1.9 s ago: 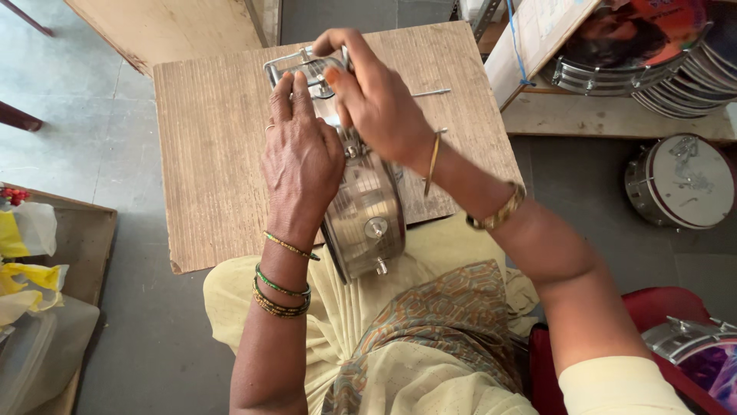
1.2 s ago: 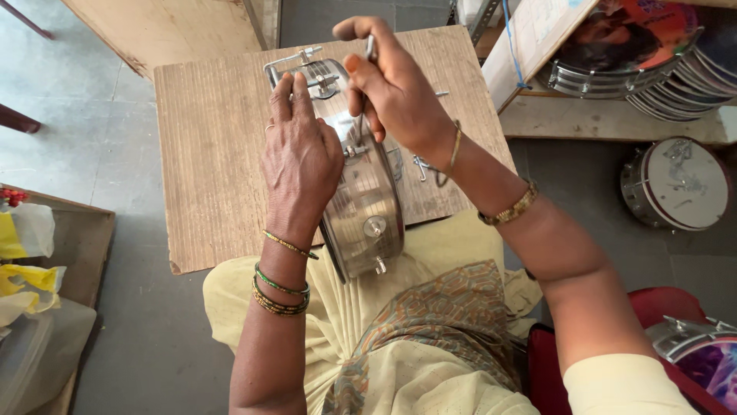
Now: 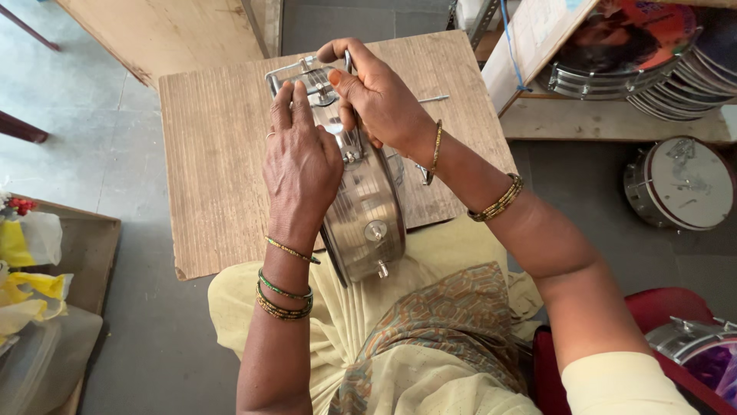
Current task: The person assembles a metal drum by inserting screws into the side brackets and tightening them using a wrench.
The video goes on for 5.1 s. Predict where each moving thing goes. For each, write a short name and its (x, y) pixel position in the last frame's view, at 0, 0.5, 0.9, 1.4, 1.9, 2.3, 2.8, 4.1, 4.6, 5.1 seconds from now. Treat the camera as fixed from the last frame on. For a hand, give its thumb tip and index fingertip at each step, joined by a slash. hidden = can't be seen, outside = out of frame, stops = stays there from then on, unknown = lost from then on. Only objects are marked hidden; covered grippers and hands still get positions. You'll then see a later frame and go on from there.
chrome metal drum: (354, 180) (348, 180) (358, 174) (354, 179) (354, 182) (352, 184) (350, 190) (352, 191) stops
steel open-end wrench: (352, 101) (371, 189) (456, 141) (444, 198) hidden hidden hidden hidden hidden hidden
hooked tension bolt with nut: (350, 154) (356, 158) (359, 154) (352, 161) (353, 159) (358, 157) (362, 158) (362, 157) (363, 162) (357, 159)
left hand: (320, 127)/(295, 81) (321, 129)/(299, 83) (325, 127)/(307, 80) (316, 134)/(305, 85) (323, 131)/(306, 84) (328, 132)/(309, 83) (332, 124)/(305, 83) (333, 130)/(313, 91) stops
right hand: (332, 69)/(319, 59) (371, 190)/(373, 178) (447, 131)/(452, 126) (412, 138)/(410, 121) (367, 161)/(363, 147) (374, 161)/(368, 150) (377, 163)/(367, 152) (377, 163)/(381, 155) (377, 168)/(376, 157) (373, 169)/(368, 157)

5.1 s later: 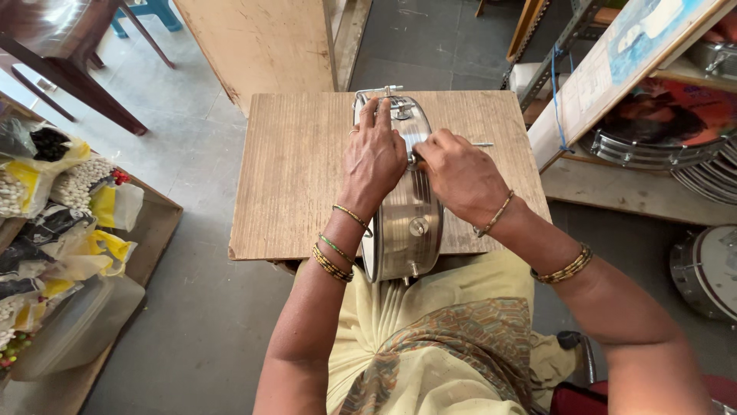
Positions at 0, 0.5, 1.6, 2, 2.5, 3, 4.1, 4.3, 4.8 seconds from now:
hooked tension bolt with nut: (411, 157) (407, 156) (411, 151) (409, 156) (415, 150) (413, 148) (391, 158) stops
left hand: (393, 131)/(382, 98) (389, 130)/(380, 97) (387, 127)/(378, 93) (389, 128)/(380, 95) (393, 127)/(383, 93) (395, 120)/(384, 90) (372, 161)/(366, 149) stops
right hand: (424, 164)/(422, 154) (419, 162)/(421, 150) (427, 174)/(432, 137) (416, 191)/(425, 150) (420, 173)/(429, 134) (419, 154)/(426, 118) (424, 157)/(426, 142) (421, 154)/(416, 136) (417, 155)/(417, 143)

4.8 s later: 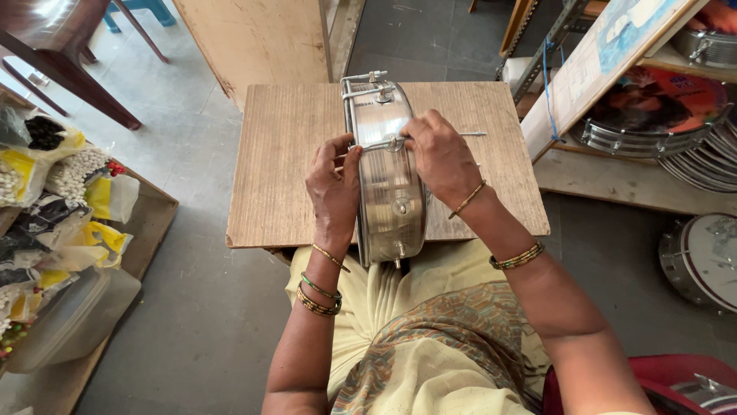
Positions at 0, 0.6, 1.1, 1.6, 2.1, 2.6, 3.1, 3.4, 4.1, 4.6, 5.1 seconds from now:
chrome metal drum: (387, 173) (386, 175) (387, 175) (387, 171) (388, 172) (393, 171) (401, 159) (406, 159) (389, 150) (387, 168) (388, 194)
steel open-end wrench: hidden hidden hidden hidden hidden hidden (476, 201) (476, 201) (465, 192) (456, 216) hidden
hooked tension bolt with nut: (375, 146) (375, 148) (375, 146) (374, 144) (376, 143) (365, 139) (508, 139) (494, 184) hidden hidden hidden
hooked tension bolt with nut: (367, 92) (367, 92) (367, 92) (367, 92) (367, 92) (367, 92) (367, 92) (367, 92) (386, 83) (381, 93) (377, 134)
left hand: (357, 146)/(352, 138) (357, 149)/(350, 140) (359, 147)/(351, 139) (357, 145)/(349, 139) (351, 143)/(347, 141) (349, 141)/(345, 136) (397, 109)/(373, 77) (403, 107)/(380, 76) (372, 89)/(372, 68) (373, 92)/(365, 88) (365, 137)/(358, 136)
right hand: (406, 142)/(406, 131) (405, 143)/(409, 128) (407, 139)/(406, 134) (405, 142)/(408, 133) (415, 137)/(416, 127) (385, 150)/(384, 137) (504, 143)/(506, 142) (490, 182)/(492, 178) (467, 196)/(466, 195) (453, 209)/(454, 215) (419, 253)/(408, 258)

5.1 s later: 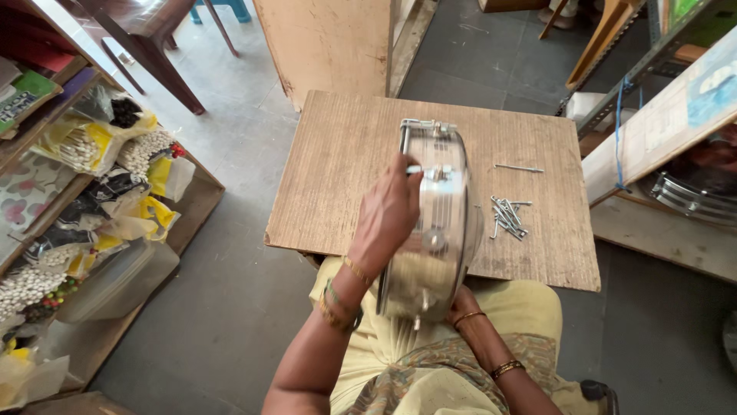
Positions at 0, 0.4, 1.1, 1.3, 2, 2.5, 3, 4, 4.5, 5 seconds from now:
chrome metal drum: (428, 225) (433, 228) (427, 206) (434, 204) (452, 193) stops
steel open-end wrench: hidden hidden hidden (495, 229) (560, 202) (533, 193) (507, 177) (504, 169) (484, 224) (509, 166)
hooked tension bolt with nut: (430, 172) (427, 223) (412, 229) (416, 222) (438, 206) (451, 215) (457, 223) (444, 212) (450, 206) (444, 212)
left hand: (417, 174)/(410, 171) (412, 229)/(405, 215) (407, 230)/(401, 224) (412, 220)/(407, 215) (450, 207)/(434, 202) (460, 215)/(444, 207) (467, 221)/(451, 212) (454, 212)/(438, 203) (457, 206)/(442, 198) (453, 212)/(437, 203)
right hand: (448, 284)/(437, 287) (434, 241)/(422, 243) (465, 232)/(454, 232) (488, 231)/(490, 234) (547, 193)/(549, 199) (529, 167)/(546, 141) (503, 152)/(510, 136) (497, 143)/(496, 125) (472, 230)/(477, 225) (506, 141)/(499, 126)

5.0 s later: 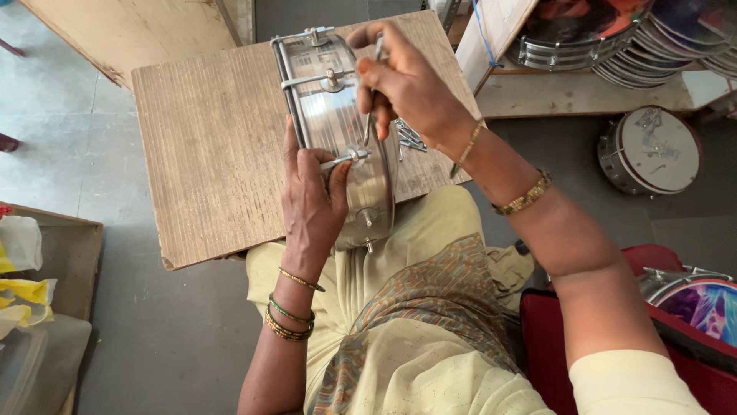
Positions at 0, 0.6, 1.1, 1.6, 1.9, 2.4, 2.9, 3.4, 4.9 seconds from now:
steel open-end wrench: (372, 92) (374, 116) (449, 139) (381, 141) (375, 157) (375, 152) (377, 150) (372, 147) (365, 157)
hooked tension bolt with nut: (343, 160) (351, 162) (351, 155) (347, 150) (350, 153) (350, 149) (349, 149) (348, 146) (336, 136)
left hand: (344, 161)/(325, 158) (356, 162)/(336, 156) (351, 155)/(332, 152) (350, 152)/(329, 148) (353, 156)/(333, 150) (353, 152)/(333, 146) (353, 151)/(333, 145) (353, 148)/(333, 143) (342, 137)/(321, 134)
right hand: (365, 62)/(351, 46) (367, 102)/(359, 87) (427, 134)/(431, 137) (374, 148)/(363, 134) (378, 158)/(365, 140) (383, 157)/(374, 134) (377, 156)/(368, 130) (378, 153)/(375, 130) (386, 159)/(362, 104)

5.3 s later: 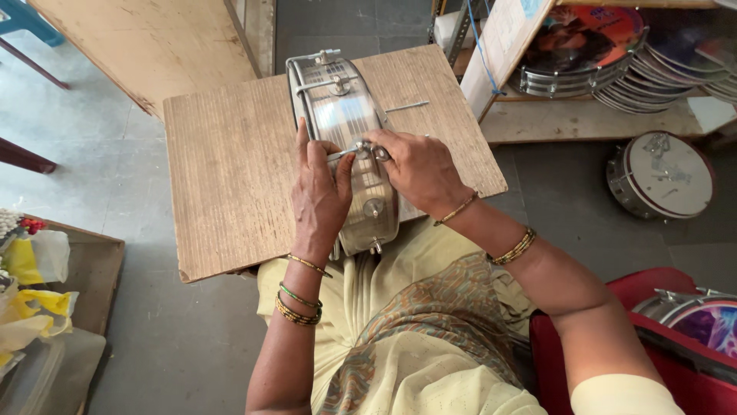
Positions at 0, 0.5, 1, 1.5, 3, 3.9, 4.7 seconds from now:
steel open-end wrench: (379, 152) (381, 142) (390, 135) (374, 145) (372, 129) (363, 118) (366, 119)
hooked tension bolt with nut: (348, 151) (350, 150) (352, 156) (348, 155) (342, 132) (341, 126) (344, 125)
left hand: (350, 152)/(330, 150) (351, 153)/(333, 150) (356, 157)/(336, 155) (350, 157)/(331, 154) (337, 136)/(323, 129) (336, 131)/(327, 123) (337, 129)/(329, 124)
right hand: (377, 155)/(366, 127) (373, 150)/(374, 135) (374, 147)/(373, 146) (372, 155)/(372, 139) (372, 135)/(365, 122) (364, 124)/(359, 108) (363, 123)/(363, 113)

